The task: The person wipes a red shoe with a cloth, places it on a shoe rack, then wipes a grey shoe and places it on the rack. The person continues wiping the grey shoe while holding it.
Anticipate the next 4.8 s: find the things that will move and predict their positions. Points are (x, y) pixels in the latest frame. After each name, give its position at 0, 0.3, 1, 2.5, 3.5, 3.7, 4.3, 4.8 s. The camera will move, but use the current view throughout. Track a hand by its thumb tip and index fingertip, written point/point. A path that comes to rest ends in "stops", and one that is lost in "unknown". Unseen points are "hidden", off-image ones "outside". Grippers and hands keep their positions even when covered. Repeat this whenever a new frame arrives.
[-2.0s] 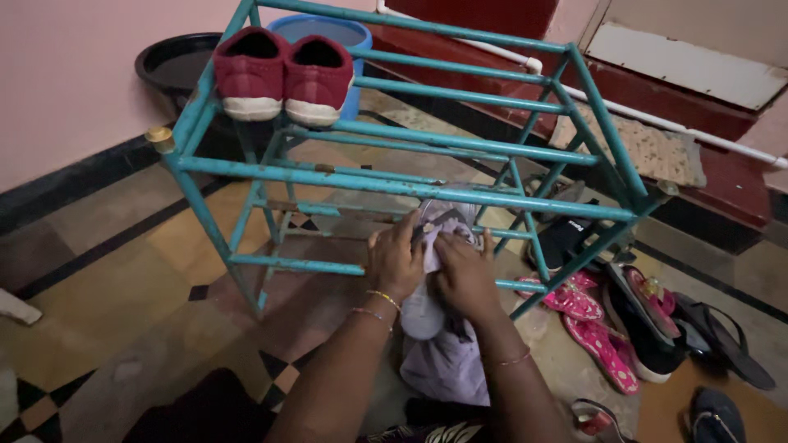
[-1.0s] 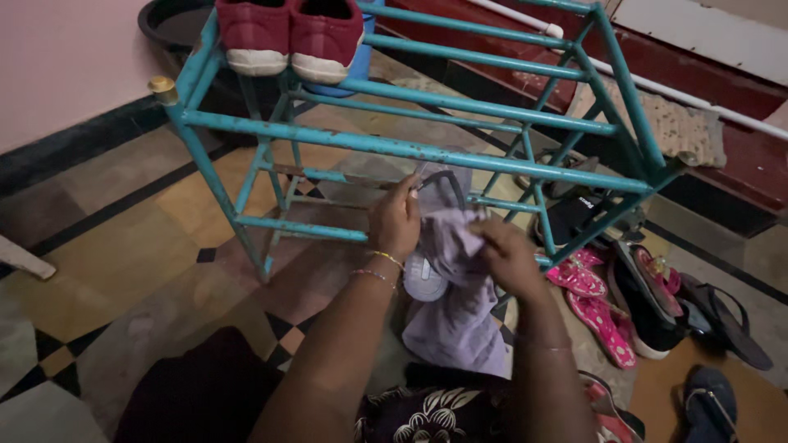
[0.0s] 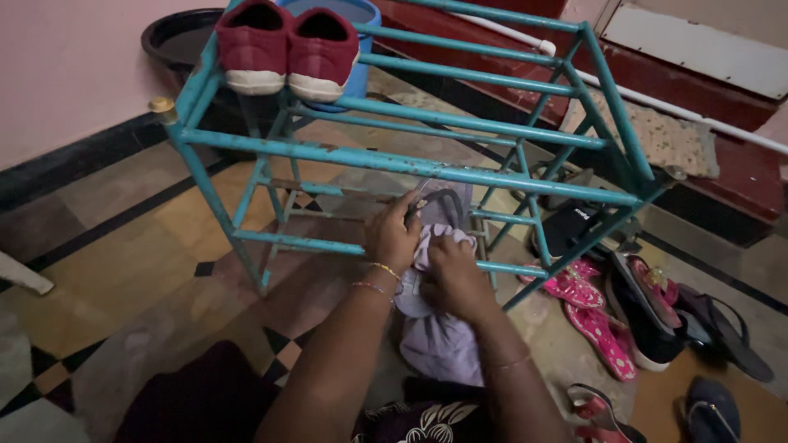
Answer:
grey flip-flop: (431, 246) (431, 238) (431, 246) (439, 265) (437, 259) (439, 253) (433, 248) (438, 238)
lavender cloth: (441, 325) (449, 331) (451, 328) (462, 315) (459, 315) (469, 309) (460, 323) (434, 329)
left hand: (417, 218)/(414, 190) (412, 217)/(413, 191) (410, 218)/(412, 191) (443, 238)/(444, 199) (432, 228)/(415, 186) (428, 226)/(410, 188) (424, 221)/(407, 184) (428, 228)/(413, 189)
right hand: (429, 278)/(429, 253) (442, 321)/(424, 293) (447, 272)/(456, 240) (476, 219)/(480, 198) (487, 242)/(484, 238) (510, 236)/(504, 231) (483, 262)/(478, 256) (412, 287)/(435, 241)

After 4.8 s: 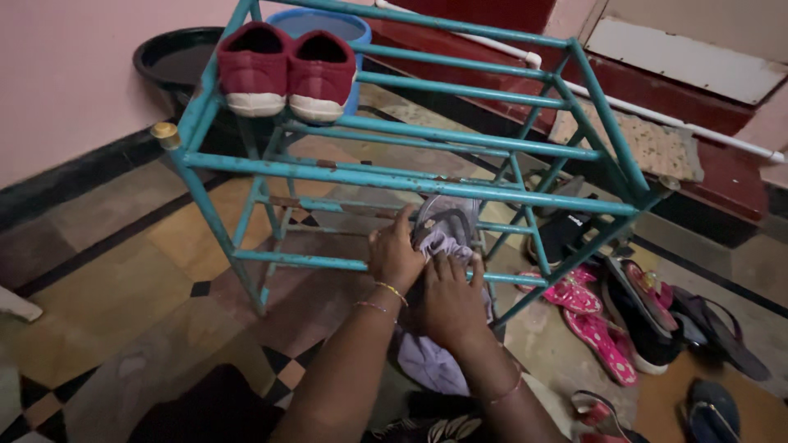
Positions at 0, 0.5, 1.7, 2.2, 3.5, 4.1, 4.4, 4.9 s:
grey flip-flop: (436, 252) (435, 260) (438, 265) (432, 266) (420, 253) (431, 260) stops
lavender cloth: (436, 345) (436, 342) (437, 345) (444, 348) (453, 328) (450, 337) (468, 327) (457, 327)
left hand: (426, 242)/(409, 205) (422, 238)/(417, 217) (427, 237)/(421, 219) (428, 232)/(411, 211) (401, 225)/(392, 204) (411, 239)/(408, 213) (425, 244)/(412, 204) (418, 246)/(433, 215)
right hand: (412, 303)/(434, 256) (431, 262)/(439, 234) (423, 285)/(429, 239) (428, 289)/(409, 272) (497, 258)/(489, 240) (470, 284)/(469, 278) (490, 222)/(497, 203) (461, 217)/(452, 203)

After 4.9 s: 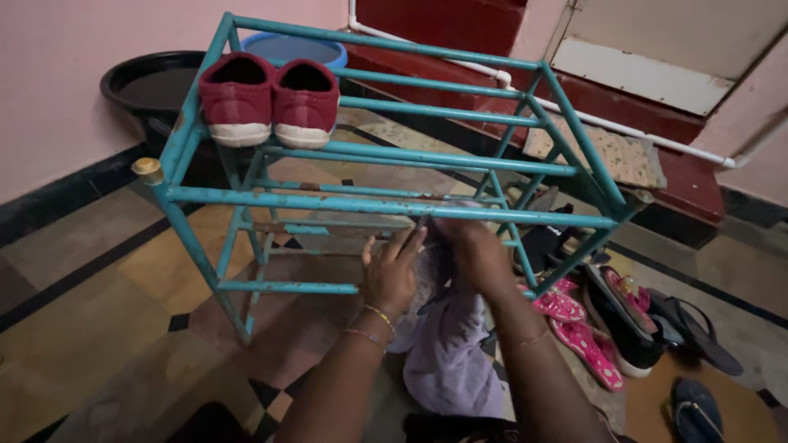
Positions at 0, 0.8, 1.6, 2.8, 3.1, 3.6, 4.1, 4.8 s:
grey flip-flop: (426, 278) (422, 274) (342, 343) (282, 261) (281, 257) stops
lavender cloth: (453, 342) (445, 346) (438, 351) (444, 352) (443, 351) (440, 352) (438, 355) (455, 369)
left hand: (409, 262)/(423, 230) (403, 256)/(401, 229) (335, 313)/(342, 305) (299, 296)/(298, 269) (298, 283)/(296, 268) (305, 287)/(293, 263) (412, 331)/(423, 319) (435, 294)/(421, 294)
right hand: (451, 231)/(441, 217) (480, 269)/(474, 261) (453, 264)/(453, 253) (449, 283)/(451, 271) (448, 282)/(451, 277) (449, 278)/(449, 268) (447, 274)/(447, 264) (471, 317)/(470, 292)

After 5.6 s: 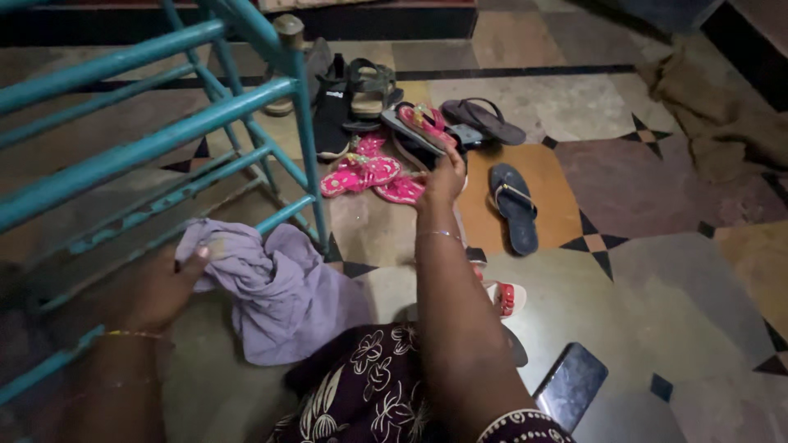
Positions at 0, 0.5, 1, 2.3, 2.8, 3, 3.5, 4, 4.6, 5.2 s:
lavender cloth: (273, 289) (269, 285) (271, 283) (287, 274) (268, 284) (247, 286) (236, 305) (235, 317) (259, 303) (264, 303)
grey flip-flop: (484, 121) (484, 121) (484, 121) (484, 121) (443, 75) (414, 75) outside hidden outside outside
left hand: (205, 251)/(193, 249) (198, 248)/(197, 246) (200, 248)/(189, 244) (211, 262)/(217, 264) (206, 263)/(215, 259) (182, 258)/(197, 246) (199, 253)/(186, 227) (205, 288)/(188, 255) (158, 262)/(80, 245) (140, 244)/(42, 229)
right hand: (440, 153)/(442, 148) (441, 182)/(436, 174) (483, 199)/(475, 194) (506, 136)/(499, 140) (491, 138)/(492, 128) (486, 145)/(482, 136) (518, 212)/(516, 191) (339, 235)/(331, 229) (240, 332)/(224, 304) (249, 247)/(226, 223)

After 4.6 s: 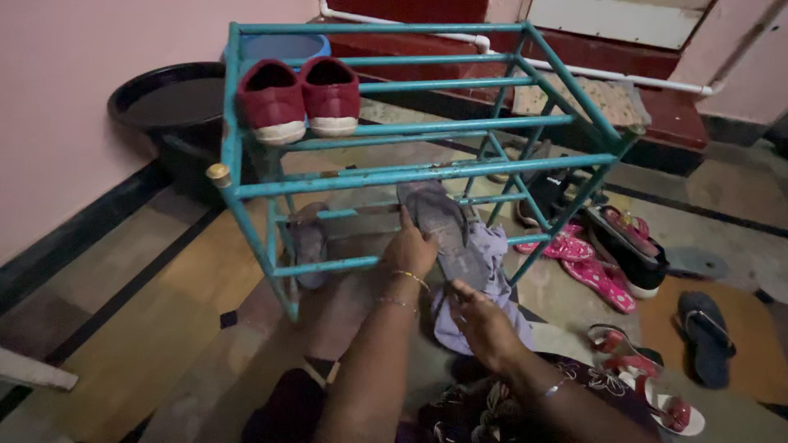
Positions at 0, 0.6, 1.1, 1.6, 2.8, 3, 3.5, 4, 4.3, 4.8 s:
lavender cloth: (485, 295) (479, 300) (495, 265) (481, 272) (481, 273) (488, 286) (492, 262) (488, 286) stops
grey flip-flop: (443, 234) (443, 243) (444, 248) (447, 251) stops
left hand: (437, 236)/(398, 206) (433, 220)/(389, 188) (433, 233)/(411, 199) (441, 236)/(410, 197) (446, 233)/(426, 196) stops
right hand: (466, 309)/(455, 285) (486, 255)/(479, 232) (542, 206)/(544, 203) (453, 160)/(450, 163) (472, 168)/(470, 157) (452, 191)/(445, 182) (486, 159)/(486, 155) (456, 191)/(445, 184) (452, 189)/(439, 185) (448, 191)/(436, 178)

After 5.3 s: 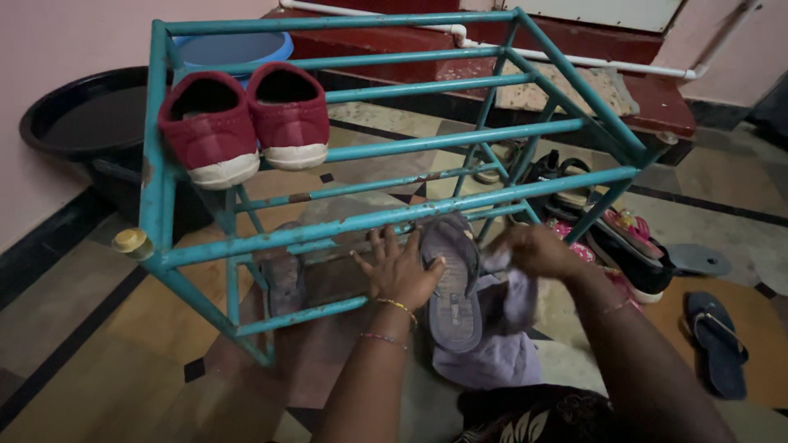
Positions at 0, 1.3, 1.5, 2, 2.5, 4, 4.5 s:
lavender cloth: (500, 326) (501, 326) (505, 333) (490, 331) (477, 326) (478, 320) (477, 330)
left hand: (442, 263)/(415, 228) (446, 266)/(418, 227) (447, 265)/(420, 229) (442, 264)/(419, 230) (428, 261)/(417, 228) (433, 245)/(417, 233) (436, 249)/(417, 232)
right hand: (510, 257)/(489, 251) (471, 230)/(456, 217) (501, 269)/(478, 245) (468, 243)/(461, 236) (438, 271)/(443, 249) (468, 310)/(460, 286) (490, 334)/(458, 321)

